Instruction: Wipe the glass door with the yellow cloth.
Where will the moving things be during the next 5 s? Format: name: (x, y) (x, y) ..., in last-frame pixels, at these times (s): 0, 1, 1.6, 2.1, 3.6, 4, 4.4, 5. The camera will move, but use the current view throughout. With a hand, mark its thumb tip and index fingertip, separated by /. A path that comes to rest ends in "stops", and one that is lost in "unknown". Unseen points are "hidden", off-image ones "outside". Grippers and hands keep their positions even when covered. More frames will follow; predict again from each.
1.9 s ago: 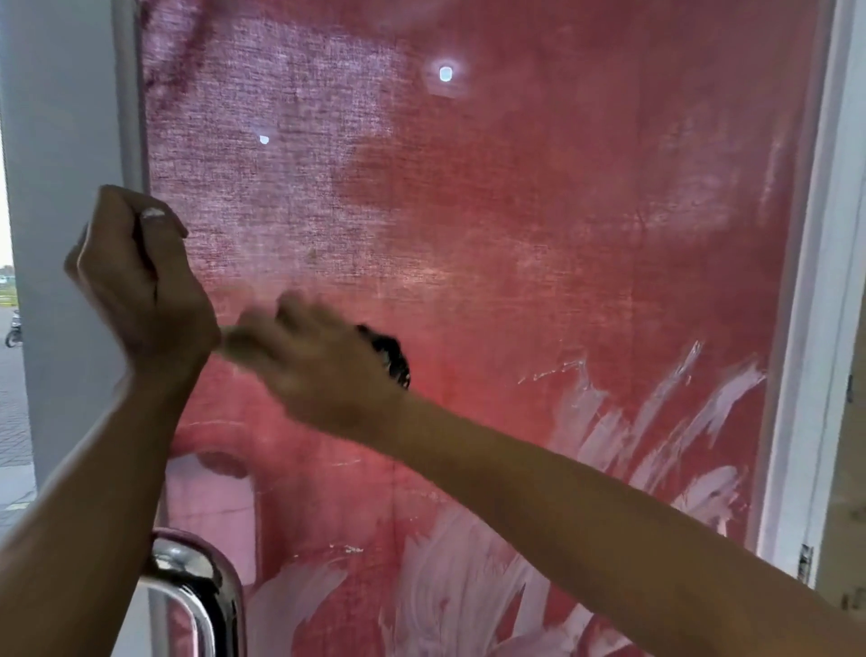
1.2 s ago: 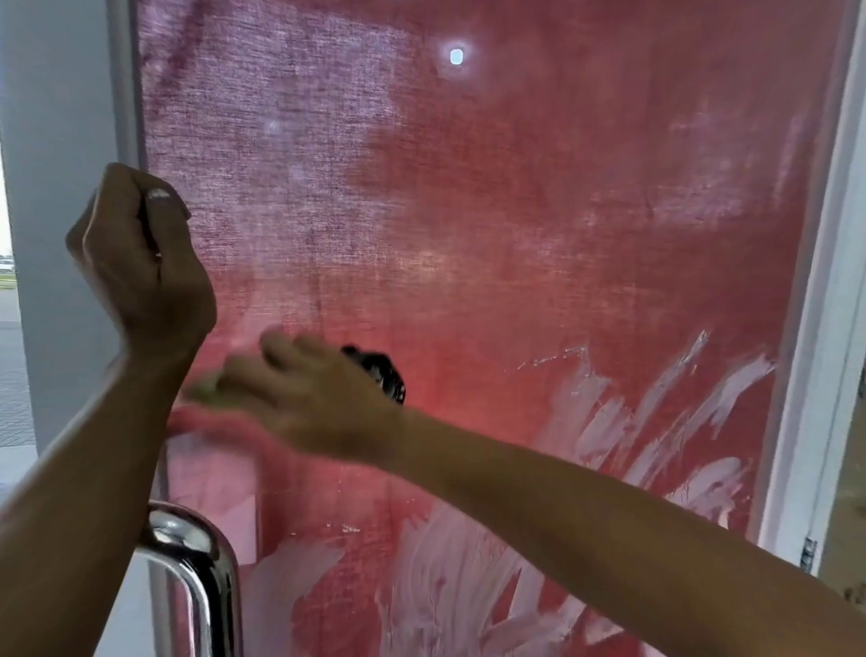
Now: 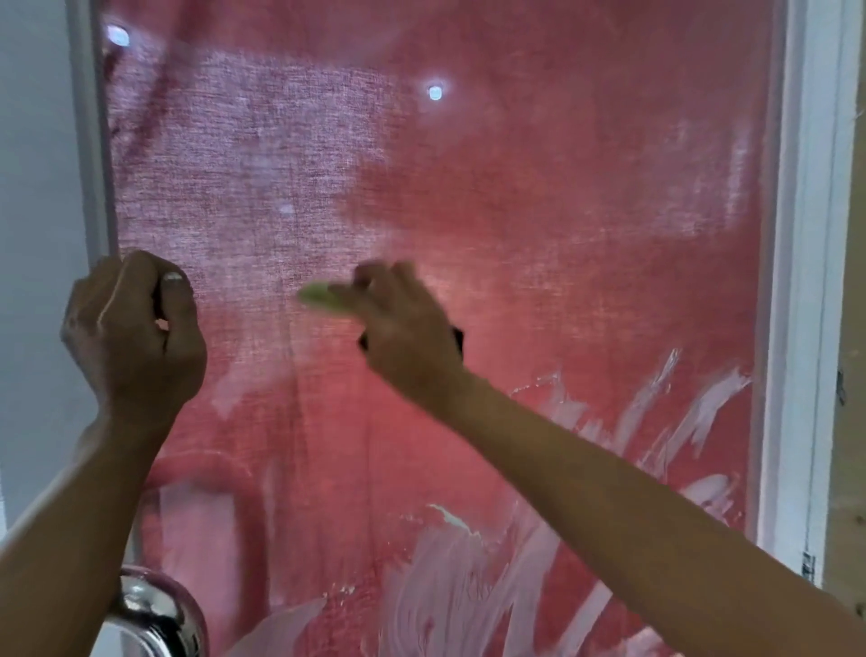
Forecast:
yellow cloth with black trim: (359, 312) (626, 161) (674, 63) (367, 212) (536, 363) (557, 381) (441, 499) (435, 568)
left hand: (151, 269)/(171, 298) (320, 248)/(326, 271) (350, 184)/(355, 214) (347, 221)/(355, 245) (412, 315)/(419, 334) (443, 396)/(459, 399) (384, 437)/(400, 431) (376, 442)/(392, 434)
right hand: (373, 287)/(323, 266) (638, 160)/(632, 150) (691, 53)/(695, 37) (371, 191)/(355, 198) (553, 355)/(538, 325) (564, 379)/(563, 338) (437, 480)/(415, 477) (395, 561)/(395, 553)

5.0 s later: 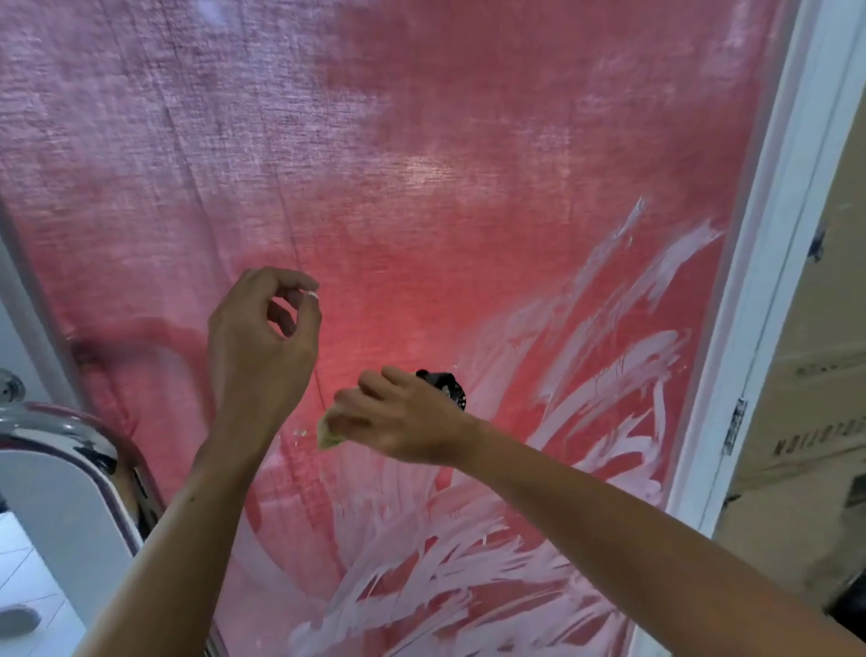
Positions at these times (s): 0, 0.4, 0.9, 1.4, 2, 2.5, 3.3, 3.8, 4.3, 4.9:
yellow cloth with black trim: (379, 413) (415, 348) (461, 309) (532, 302) (668, 265) (592, 282) (614, 263) (588, 281) (579, 280) (537, 286)
left hand: (302, 296)/(317, 287) (352, 286)/(367, 277) (375, 267)/(389, 261) (400, 278)/(414, 272) (534, 233)/(548, 229) (536, 204)/(551, 199) (502, 224)/(511, 218) (429, 245)/(434, 222) (425, 255)/(434, 232) (424, 257)/(429, 238)
right hand: (337, 407)/(342, 402) (415, 321)/(385, 313) (480, 305)/(445, 275) (533, 276)/(529, 235) (689, 229)/(688, 210) (612, 270)/(586, 255) (629, 242)/(610, 224) (604, 254)/(588, 235) (600, 255)/(585, 234) (547, 259)/(531, 246)

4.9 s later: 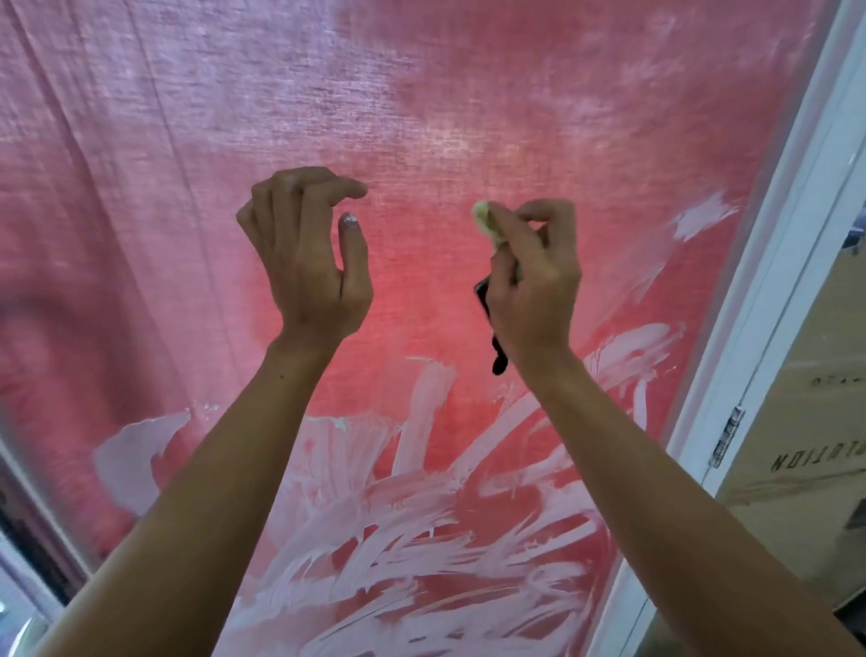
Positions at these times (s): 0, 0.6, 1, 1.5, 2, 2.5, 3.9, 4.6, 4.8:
yellow cloth with black trim: (492, 257) (415, 296) (407, 356) (422, 387) (443, 434) (445, 443) (738, 215) (736, 221) (645, 288)
left hand: (344, 211)/(353, 188) (266, 176)/(283, 164) (259, 177)/(278, 162) (272, 183)/(289, 171) (394, 193)/(408, 184) (422, 202)/(436, 196) (526, 174)/(538, 166) stops
right hand: (506, 226)/(488, 208) (424, 275)/(408, 268) (417, 334)/(397, 330) (392, 395)/(387, 386) (411, 421)/(405, 418) (415, 438)/(407, 439) (738, 219)/(759, 181) (759, 253)/(766, 182) (675, 297)/(651, 259)

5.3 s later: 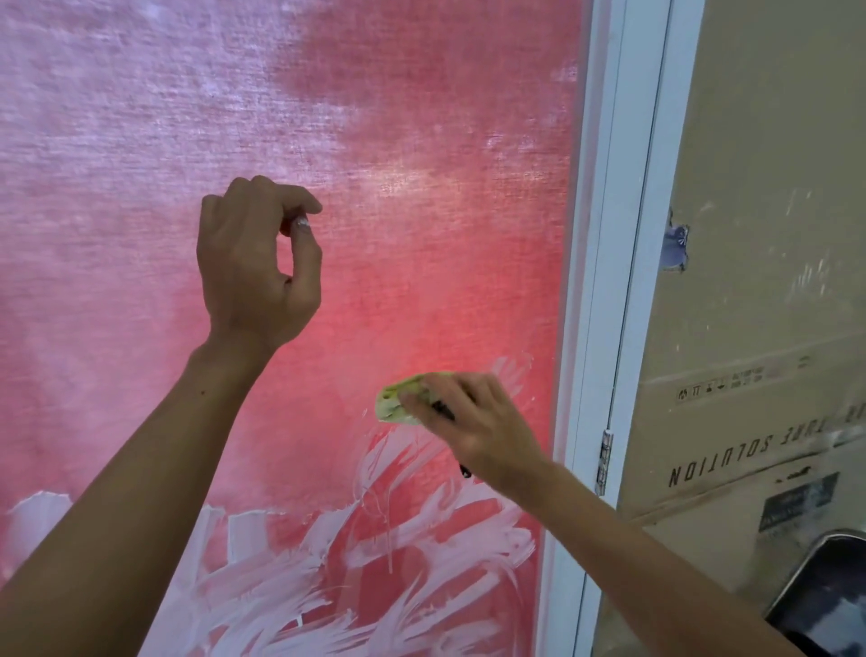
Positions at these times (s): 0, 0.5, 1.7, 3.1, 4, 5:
yellow cloth with black trim: (419, 404) (354, 450) (285, 497) (243, 593) (313, 605) outside
left hand: (292, 221)/(307, 212) (293, 223)/(306, 214) (166, 326)/(204, 326) (221, 499)/(235, 481) (282, 546)/(291, 549) outside/(246, 608)
right hand: (424, 411)/(401, 391) (352, 473)/(329, 447) (304, 494)/(260, 468) (294, 607)/(308, 582) (354, 585)/(366, 522) (288, 623)/outside

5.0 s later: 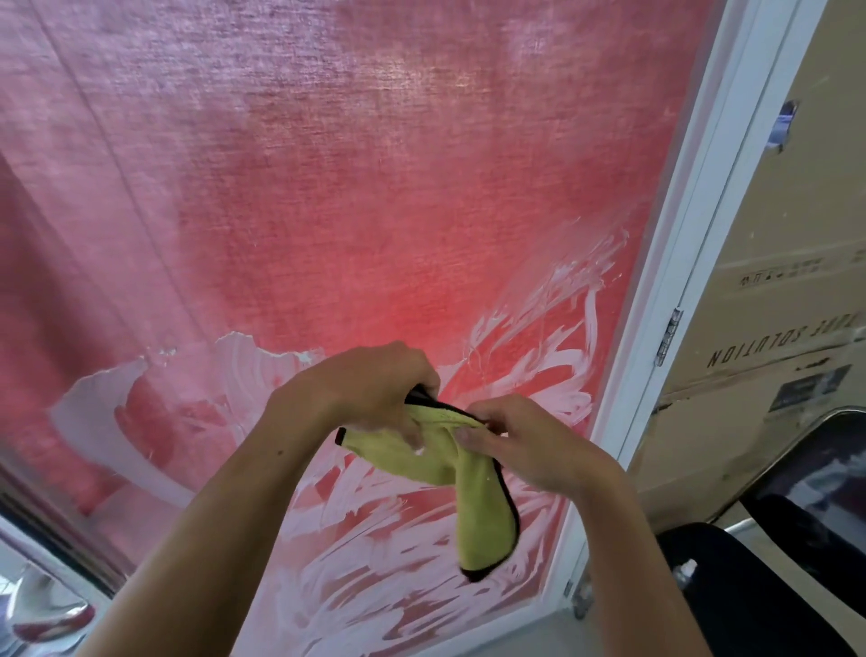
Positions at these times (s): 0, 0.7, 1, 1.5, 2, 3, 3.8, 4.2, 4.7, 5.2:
yellow cloth with black trim: (447, 467) (482, 408) (494, 404) (515, 375) (565, 331) (500, 210) (439, 195) (394, 191) (379, 198) (310, 156)
left hand: (426, 452)/(411, 420) (428, 354)/(439, 383) (460, 356)/(473, 374) (471, 347)/(470, 341) (522, 263)/(517, 247) (340, 155)/(348, 152) (72, 141)/(91, 129) outside outside outside
right hand: (449, 429)/(471, 453) (517, 375)/(513, 336) (530, 377)/(526, 340) (572, 356)/(577, 344) (574, 321)/(632, 275) (459, 220)/(482, 182) (427, 221)/(442, 154) (372, 221)/(388, 148) (351, 202)/(386, 143) (259, 167)/(303, 107)

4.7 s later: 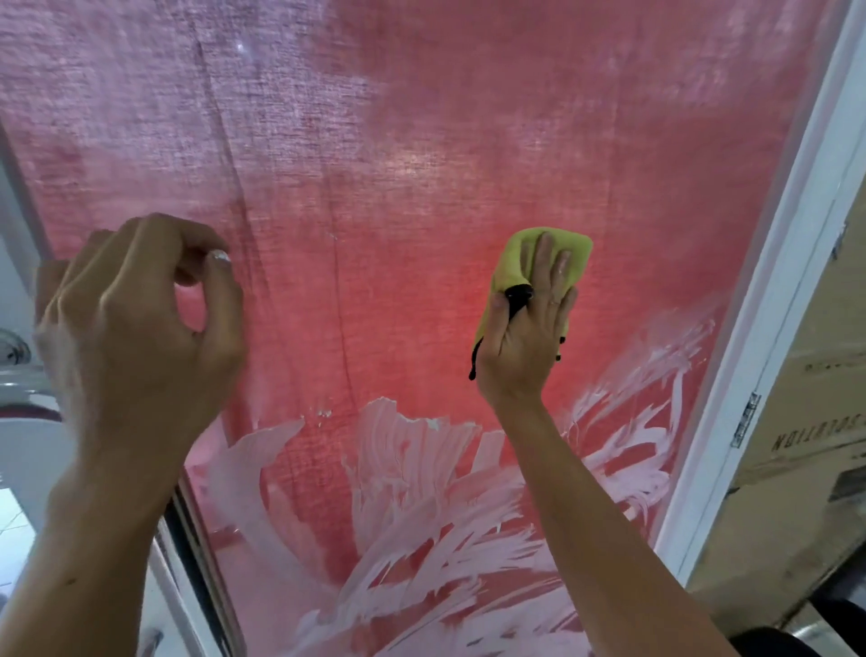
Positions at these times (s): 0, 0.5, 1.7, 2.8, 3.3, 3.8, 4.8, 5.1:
yellow cloth with black trim: (532, 287) (486, 253) (264, 457) (269, 500) (286, 452) (448, 318) (445, 386) (615, 343)
left hand: (207, 246)/(214, 249) (186, 278)/(179, 283) (134, 300)/(145, 253) (145, 298)/(152, 260) (169, 310)/(172, 294) (267, 294)/(258, 282) (390, 337)/(391, 318) (428, 333)/(430, 315)
right hand: (507, 289)/(542, 244) (441, 259)/(484, 215) (264, 468)/(219, 471) (281, 523)/(246, 529) (297, 452)/(246, 454) (427, 336)/(448, 290) (423, 402)/(430, 356) (588, 368)/(629, 321)

